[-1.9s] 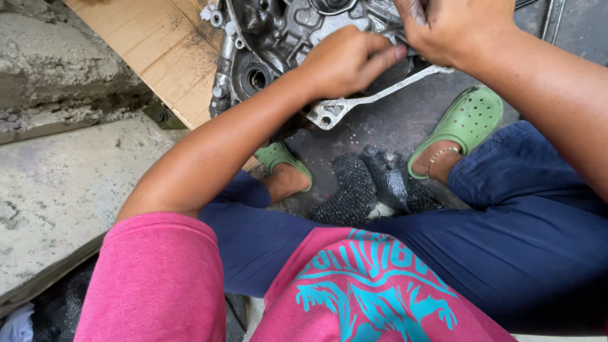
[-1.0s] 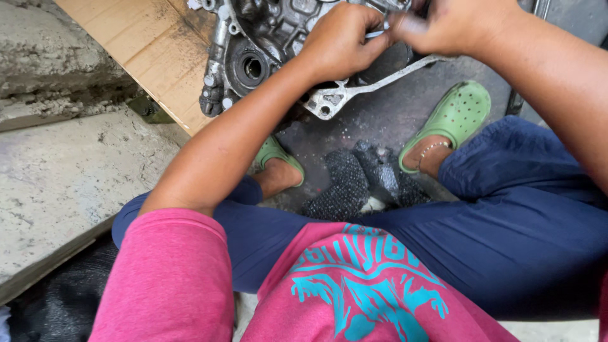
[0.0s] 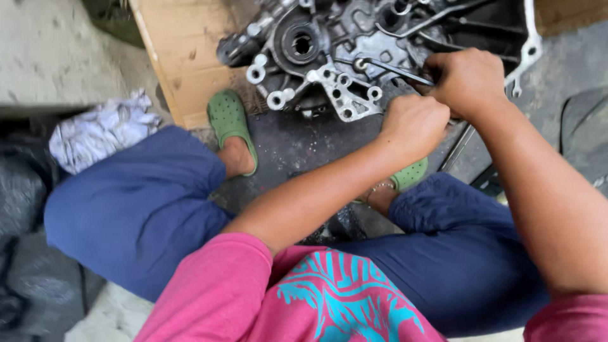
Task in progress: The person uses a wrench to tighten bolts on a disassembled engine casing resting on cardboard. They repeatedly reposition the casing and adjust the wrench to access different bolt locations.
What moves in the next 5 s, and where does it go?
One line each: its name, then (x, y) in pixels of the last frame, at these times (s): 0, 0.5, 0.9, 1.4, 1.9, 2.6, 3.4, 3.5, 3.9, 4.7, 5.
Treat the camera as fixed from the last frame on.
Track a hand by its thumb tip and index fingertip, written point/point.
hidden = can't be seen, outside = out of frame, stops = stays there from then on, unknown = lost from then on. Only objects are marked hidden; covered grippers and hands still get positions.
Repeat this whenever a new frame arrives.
aluminum engine casing: (385, 28) (405, 8) (405, 21) (398, 34) (392, 53) (408, 8) (414, 2) (415, 5) (413, 6) outside outside
L-shaped hex wrench: (404, 72) (424, 61) (419, 60) (418, 58) (418, 56) (419, 52) (430, 48) (430, 49) (431, 48) (437, 43) (438, 47)
left hand: (442, 130)/(429, 126) (446, 108)/(435, 109) (444, 107)/(436, 112) (439, 102)/(436, 109) (449, 102)/(448, 109) (446, 96)/(442, 103) (460, 96)/(455, 102) (462, 96)/(458, 103) (465, 96)/(461, 102) (461, 87)/(457, 93) (463, 92)/(459, 97)
right hand: (422, 92)/(428, 70) (428, 79)/(453, 68) (427, 72)/(445, 64) (438, 71)/(444, 61) unknown

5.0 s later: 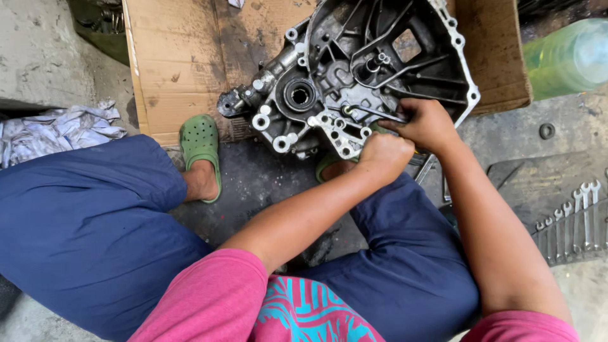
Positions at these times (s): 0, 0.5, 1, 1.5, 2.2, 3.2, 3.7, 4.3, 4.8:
aluminum engine casing: (366, 76) (366, 79) (364, 78) (374, 63) (362, 75) (363, 71) (366, 86) stops
L-shaped hex wrench: (382, 114) (375, 118) (376, 116) (381, 100) (361, 111) (365, 107) (372, 112) (376, 115) (375, 117)
left hand: (400, 152)/(398, 155) (384, 173)/(390, 141) (212, 77)/(232, 82) (227, 3)/(240, 19) outside/(236, 13) (369, 164)/(366, 153) (383, 150)/(382, 156) (384, 153)/(382, 159) (386, 156)/(383, 162)
right hand: (384, 123)/(402, 119) (383, 122)/(399, 129) (379, 127)/(398, 127) (382, 112)/(398, 113) (360, 123)/(373, 118) (381, 113)/(380, 109) (376, 121)/(391, 111) (386, 128)/(401, 118) (381, 123)/(395, 115)

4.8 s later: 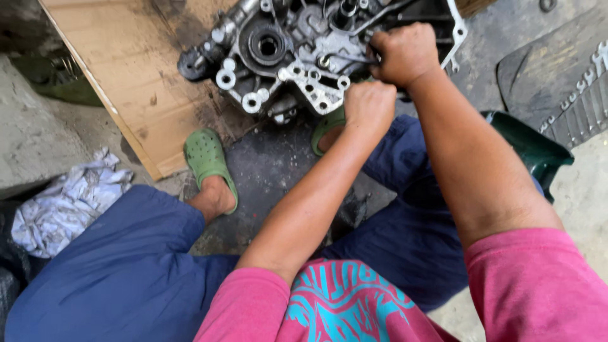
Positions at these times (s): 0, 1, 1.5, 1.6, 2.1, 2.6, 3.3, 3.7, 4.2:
aluminum engine casing: (337, 27) (336, 27) (334, 25) (333, 25) (330, 22) (319, 26) (334, 23) stops
L-shaped hex wrench: (359, 60) (360, 58) (358, 56) (357, 56) (353, 51) (345, 58) (350, 59) (353, 49) (351, 52)
left hand: (384, 97)/(383, 104) (387, 97)/(386, 104) (386, 98)/(386, 104) (387, 97)/(386, 103) (384, 91)/(383, 98) (372, 95)/(370, 101) (388, 97)/(386, 103) stops
right hand: (368, 64)/(379, 49) (371, 61)/(377, 44) (369, 58)/(376, 40) (368, 57)/(376, 39) (364, 53)/(369, 31) (347, 68)/(365, 54) (358, 57)/(369, 59) (361, 47)/(379, 51) (358, 50)/(377, 53)

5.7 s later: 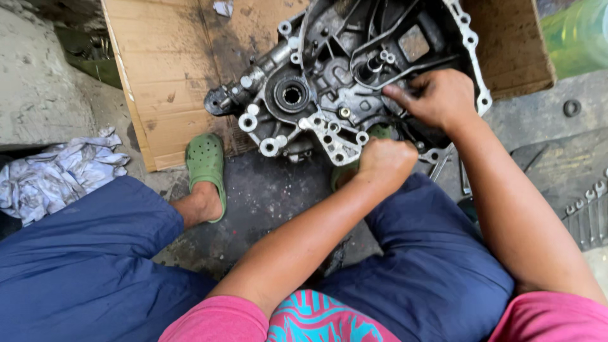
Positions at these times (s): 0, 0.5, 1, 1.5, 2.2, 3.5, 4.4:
aluminum engine casing: (366, 76) (362, 84) (362, 91) (362, 90) (361, 84) (364, 65) (360, 70)
L-shaped hex wrench: (380, 93) (377, 106) (374, 107) (374, 110) (374, 110) (382, 108) (382, 107)
left hand: (404, 157)/(400, 160) (405, 169)/(401, 174) (401, 178)/(396, 185) (402, 175)/(397, 183) (399, 171)/(394, 179) (395, 143)/(393, 146) (395, 147)/(392, 152)
right hand: (385, 98)/(418, 101) (384, 116)/(410, 122) (375, 125)/(404, 138) (371, 129)/(400, 149) (370, 123)/(388, 136) (388, 111)/(390, 100) (388, 112)/(393, 93)

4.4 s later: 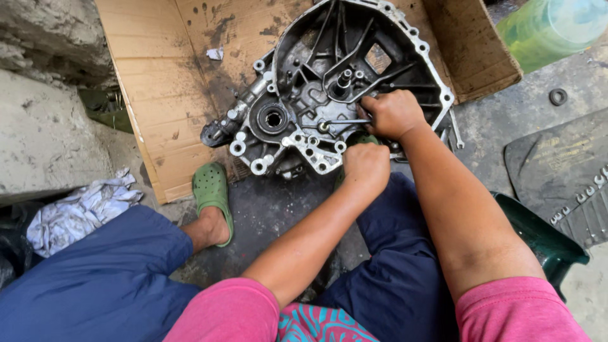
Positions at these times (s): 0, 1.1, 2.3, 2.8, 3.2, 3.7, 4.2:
aluminum engine casing: (337, 93) (334, 95) (340, 83) (331, 88) (328, 106) (330, 84) (329, 78)
L-shaped hex wrench: (353, 122) (348, 122) (348, 122) (348, 122) (348, 122) (348, 122) (328, 109)
left hand: (380, 156)/(378, 161) (385, 161)/(385, 158) (235, 53)/(236, 44) (217, 81)/(222, 76) (200, 92)/(207, 88) (361, 189)/(343, 157) (369, 185)/(335, 147)
right hand: (369, 126)/(370, 109) (397, 128)/(402, 89) (375, 148)/(393, 138) (373, 146)/(389, 131) (377, 151)/(393, 132) (369, 141)/(383, 120) (336, 115)/(345, 111)

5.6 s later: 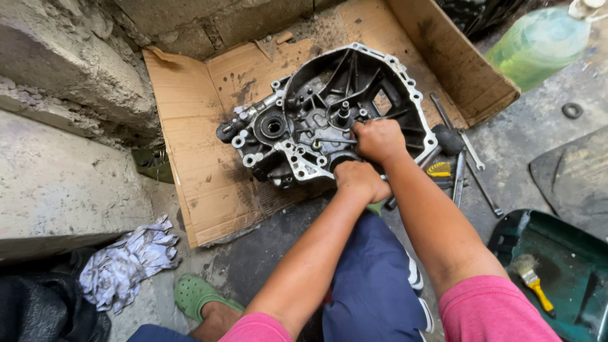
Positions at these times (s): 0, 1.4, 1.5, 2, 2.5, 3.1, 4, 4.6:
aluminum engine casing: (334, 119) (325, 114) (325, 116) (311, 124) (335, 118) (337, 118) (333, 125) (333, 122)
L-shaped hex wrench: (342, 141) (334, 132) (334, 133) (324, 143) (346, 135) (338, 136) (336, 139) (330, 136)
left hand: (387, 185)/(366, 182) (399, 170)/(371, 164) (401, 170)/(371, 167) (201, 166)/(206, 165) (251, 131)/(229, 134) (253, 102)/(237, 102) (247, 105)/(229, 107) (248, 107)/(233, 106)
right hand: (359, 137)/(360, 135) (352, 125)/(350, 122) (351, 125)/(351, 122) (338, 143)/(336, 136) (359, 133)/(366, 130) (349, 137)/(358, 141) (343, 148)/(351, 140) (330, 139)/(343, 147)

